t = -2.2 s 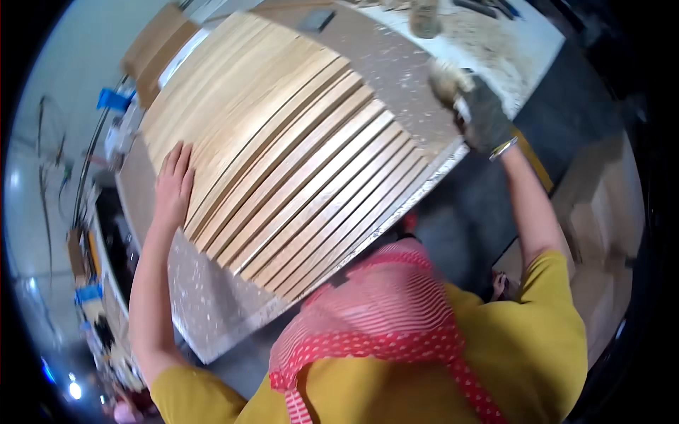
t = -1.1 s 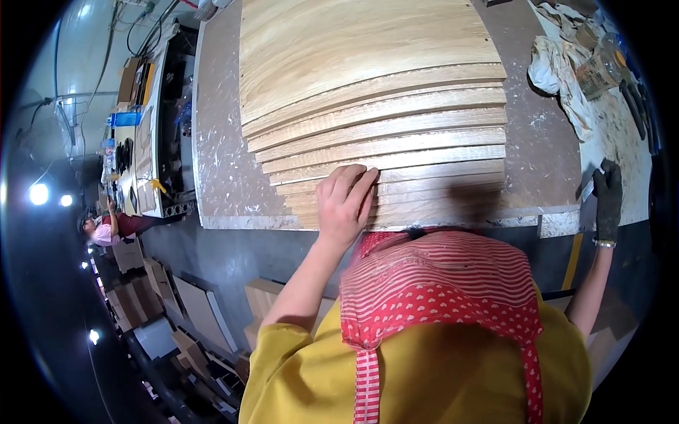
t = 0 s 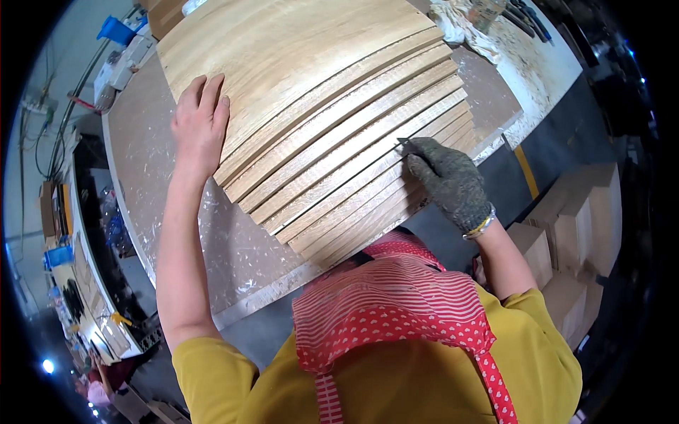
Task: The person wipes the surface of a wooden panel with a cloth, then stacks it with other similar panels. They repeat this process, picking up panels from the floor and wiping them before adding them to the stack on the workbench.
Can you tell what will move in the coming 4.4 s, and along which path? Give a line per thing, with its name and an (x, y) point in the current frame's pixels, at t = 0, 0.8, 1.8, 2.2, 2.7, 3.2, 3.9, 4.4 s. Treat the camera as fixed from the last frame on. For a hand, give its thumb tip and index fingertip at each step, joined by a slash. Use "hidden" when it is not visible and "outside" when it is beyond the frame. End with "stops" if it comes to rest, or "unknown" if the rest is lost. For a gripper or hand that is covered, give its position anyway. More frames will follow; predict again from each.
thin metal blade: (405, 143) (372, 163) (317, 207) (305, 205) (293, 220) (287, 220) (460, 107) (491, 62)
left hand: (224, 100)/(217, 77) (232, 98)/(221, 75) (271, 90)/(256, 74) (262, 86)/(248, 68) (248, 88)/(234, 65) (242, 90)/(229, 68) (238, 101)/(243, 77) (229, 107)/(207, 83)
right hand: (416, 162)/(414, 145) (377, 185)/(376, 172) (327, 214)/(333, 210) (307, 227)/(312, 220) (299, 233)/(307, 224) (296, 236)/(302, 228) (458, 134)/(450, 117) (495, 71)/(489, 62)

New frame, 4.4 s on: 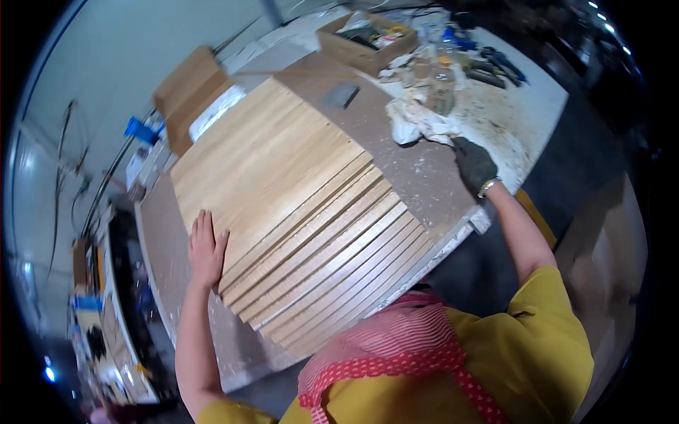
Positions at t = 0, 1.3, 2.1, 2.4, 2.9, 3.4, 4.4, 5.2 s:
plastic bottle with orange cap: (441, 88) (441, 88) (409, 62) (410, 54) stops
gray putty scraper block: hidden (461, 55) (451, 55) (473, 49) (463, 48) (444, 38) (454, 50) (454, 51)
left hand: (225, 234)/(209, 213) (444, 81)/(433, 51) (398, 56)/(388, 46) (418, 50)/(411, 43) (403, 52)/(397, 54) (397, 41)/(391, 48) (415, 67)/(417, 69) (415, 71)/(417, 73)
right hand: (460, 155)/(455, 145) (461, 95)/(461, 84) (436, 76)/(442, 72) (457, 86)/(452, 75) (449, 73)/(446, 62) (433, 59)/(429, 48) (443, 76)/(436, 73) (446, 80)/(440, 74)

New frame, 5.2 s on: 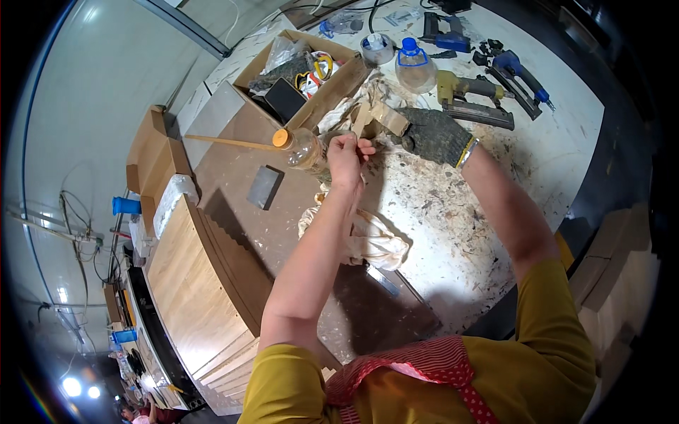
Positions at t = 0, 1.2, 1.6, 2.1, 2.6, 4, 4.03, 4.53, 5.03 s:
gray putty scraper block: (390, 119) (402, 115) (409, 118) (416, 124) (434, 157) outside outside outside outside
small flat putty stick: (362, 121) (364, 125) (366, 117) (345, 170) hidden hidden hidden hidden hidden
left hand: (351, 134)/(355, 136) (355, 133)/(357, 137) (358, 111)/(354, 118) (343, 167)/(348, 175) (306, 231)/(320, 247) (176, 332)/(173, 323) stops
right hand: (403, 137)/(395, 123) (421, 115)/(407, 114) (422, 128)/(409, 119) (420, 147)/(411, 125) (444, 139)/(417, 143) (358, 393)/(359, 378) (359, 392)/(361, 379) (354, 387)/(357, 380) (345, 389)/(350, 380)

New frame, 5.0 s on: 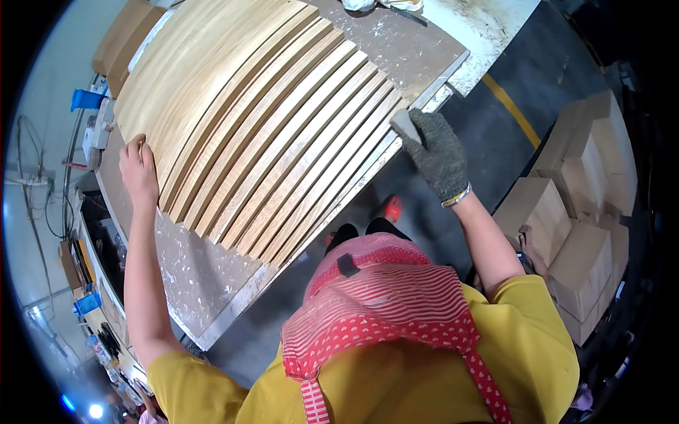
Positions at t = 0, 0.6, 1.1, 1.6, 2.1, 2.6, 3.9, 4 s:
gray putty scraper block: (405, 127) (306, 247) (328, 233) (373, 200) (425, 106) (414, 104) (401, 94) (395, 100)
left hand: (143, 146)/(141, 136) (152, 131)/(149, 118) (151, 132)/(148, 122) (148, 135)/(148, 126) (146, 141)/(146, 132) (147, 140)/(147, 131) (151, 131)/(148, 121) (151, 132)/(147, 122)
right hand: (409, 140)/(414, 115) (317, 260)/(310, 240) (333, 266)/(325, 234) (374, 235)/(369, 198) (429, 122)/(437, 96) (414, 117)/(420, 90) (403, 107)/(411, 84) (399, 114)/(405, 90)

